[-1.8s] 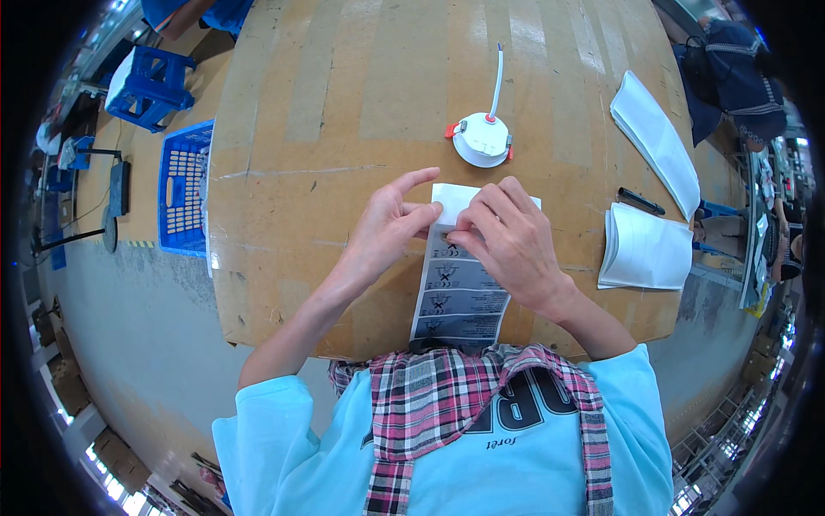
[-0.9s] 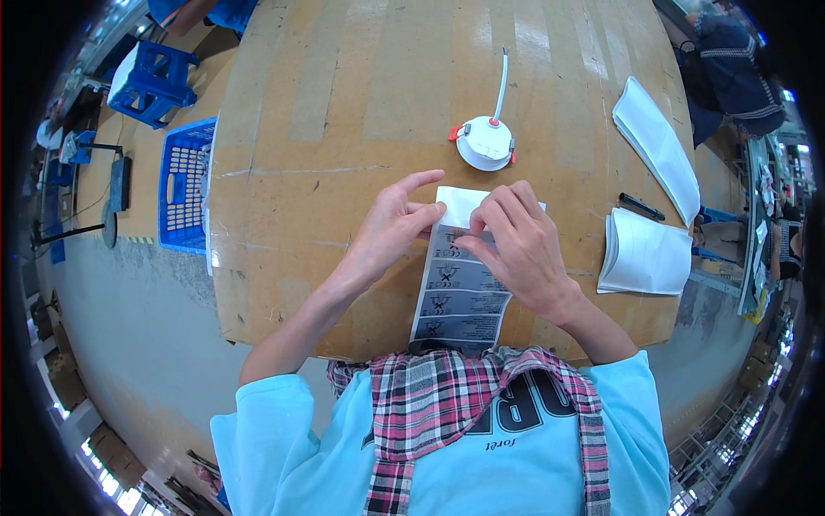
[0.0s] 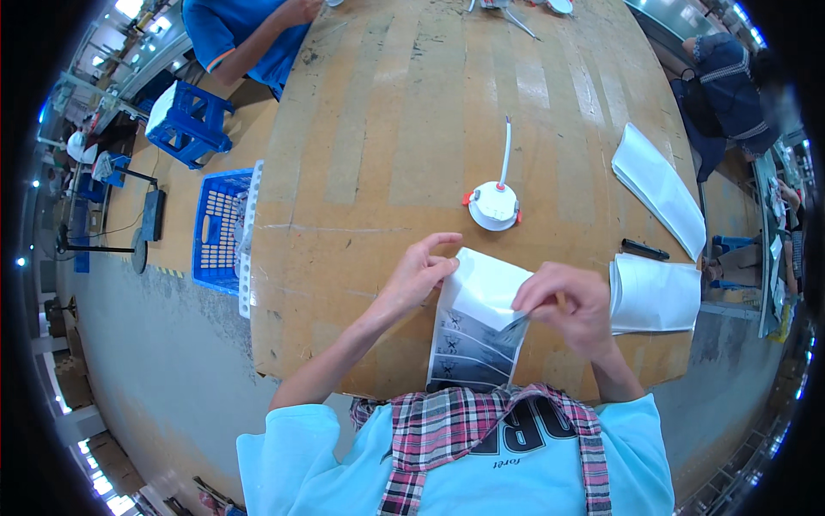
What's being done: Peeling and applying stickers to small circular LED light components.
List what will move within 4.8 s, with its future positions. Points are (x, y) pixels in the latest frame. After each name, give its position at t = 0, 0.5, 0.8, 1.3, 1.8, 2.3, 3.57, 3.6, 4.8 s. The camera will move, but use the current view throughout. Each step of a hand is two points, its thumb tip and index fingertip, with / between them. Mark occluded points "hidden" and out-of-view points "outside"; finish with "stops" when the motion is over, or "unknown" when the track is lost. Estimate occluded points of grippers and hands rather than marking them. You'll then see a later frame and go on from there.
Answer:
silver printed sticker: (490, 313) (557, 237) (520, 259) (505, 258) stops
left hand: (456, 263)/(458, 239) (479, 252)/(516, 268) (490, 227)/(514, 242) (496, 245)/(502, 239) (501, 245)/(504, 238) (496, 243)/(500, 231) (493, 246)/(500, 241) (493, 246)/(500, 240) (499, 251)/(505, 242)
right hand: (523, 317)/(527, 308) (562, 247)/(575, 230) (525, 291)/(536, 282) (524, 294)/(528, 289) (521, 271)/(525, 258) (521, 251)/(527, 233) (522, 248)/(542, 225) (522, 247)/(542, 225) (518, 245)/(539, 219)

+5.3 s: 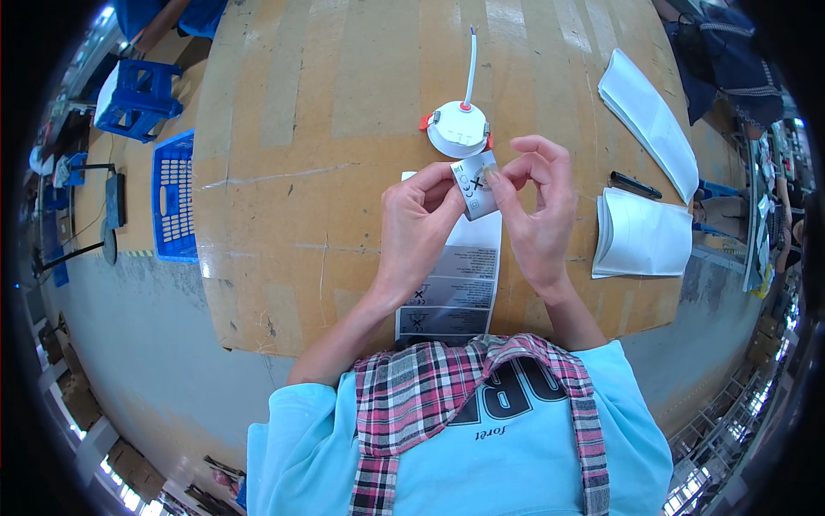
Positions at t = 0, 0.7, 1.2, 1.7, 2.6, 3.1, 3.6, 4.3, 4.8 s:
silver printed sticker: (477, 184) (467, 185) (454, 187) (461, 185) (470, 188) (471, 188) (473, 189) (466, 190) (455, 193)
left hand: (469, 185)/(475, 172) (458, 186)/(465, 172) (440, 178)/(447, 166) (447, 181)/(453, 168) (457, 185)/(468, 177) (462, 186)/(470, 178) (464, 190)/(471, 178) (458, 193)/(463, 175) (446, 188)/(449, 168)
right hand: (491, 175)/(516, 143) (488, 174)/(510, 143) (484, 186)/(507, 159) (481, 180)/(503, 149) (487, 178)/(510, 146) (489, 178)/(512, 145) (488, 180)/(511, 143) (484, 183)/(509, 146) (475, 191)/(502, 156)

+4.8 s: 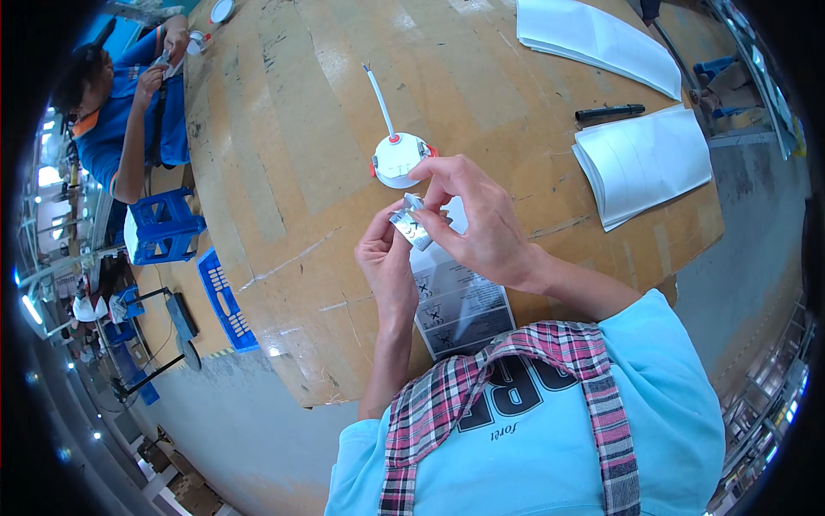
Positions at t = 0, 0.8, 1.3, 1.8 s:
right hand: (423, 215)/(421, 176) (426, 223)/(420, 184) (424, 210)/(425, 169) (427, 201)/(428, 157)

